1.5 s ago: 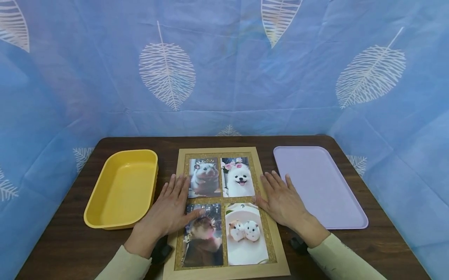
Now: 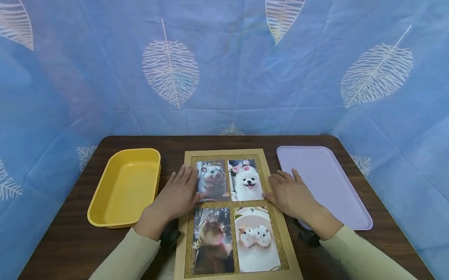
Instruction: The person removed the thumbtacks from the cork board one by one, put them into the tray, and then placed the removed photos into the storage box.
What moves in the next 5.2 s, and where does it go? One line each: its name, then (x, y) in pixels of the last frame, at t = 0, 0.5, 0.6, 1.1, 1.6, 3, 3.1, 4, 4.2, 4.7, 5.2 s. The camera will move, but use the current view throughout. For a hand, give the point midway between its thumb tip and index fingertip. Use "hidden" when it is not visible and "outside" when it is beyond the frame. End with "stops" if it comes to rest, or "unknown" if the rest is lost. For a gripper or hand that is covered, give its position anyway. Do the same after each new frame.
right hand: (272, 186) (248, 168) (242, 165) (218, 155) (212, 159) stops

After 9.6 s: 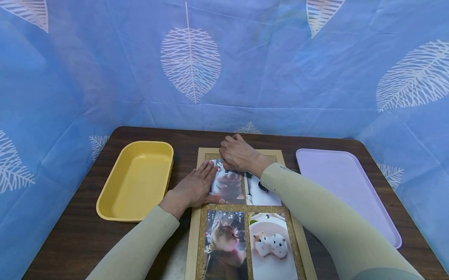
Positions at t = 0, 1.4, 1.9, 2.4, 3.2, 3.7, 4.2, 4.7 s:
small metal thumbtack: (225, 161) (228, 160) (239, 159) (266, 163) (326, 172) (325, 175) hidden hidden
right hand: (230, 159) (235, 158) (246, 157) (273, 161) (332, 172) (332, 176) stops

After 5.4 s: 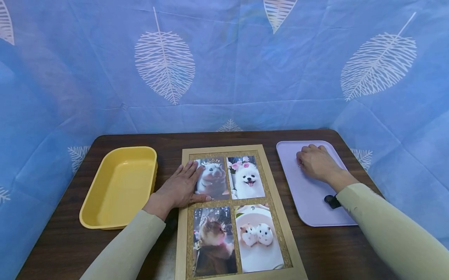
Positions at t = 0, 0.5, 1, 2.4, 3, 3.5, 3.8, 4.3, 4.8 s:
photo of white hamster with crown: (212, 180) (212, 180) (212, 180) (211, 178) (211, 177) (213, 174) (214, 171) (209, 163) (200, 162)
right hand: (307, 164) (289, 154) (239, 154) (219, 153) (218, 152) (220, 149) (225, 145) (225, 137) (217, 136)

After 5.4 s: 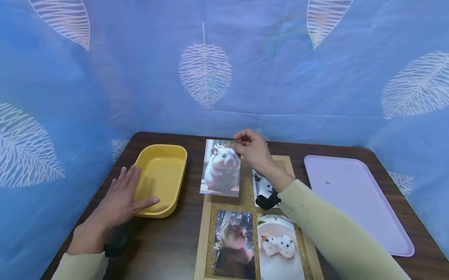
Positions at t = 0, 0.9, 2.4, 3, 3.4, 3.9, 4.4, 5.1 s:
photo of white hamster with crown: (221, 168) (210, 170) (175, 180) (174, 192) stops
left hand: (154, 181) (165, 192) (168, 194) (168, 194) unknown
right hand: (238, 143) (228, 145) (191, 154) (184, 170) (184, 172) (184, 173) (189, 177) (232, 152)

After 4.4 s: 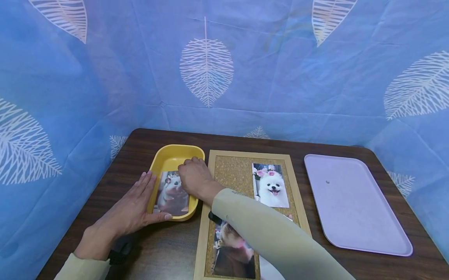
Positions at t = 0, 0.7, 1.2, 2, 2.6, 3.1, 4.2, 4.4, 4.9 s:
left hand: (168, 193) (172, 189) (253, 186) (273, 188) unknown
right hand: (189, 176) (233, 151) (285, 150) (277, 163) (271, 165) stops

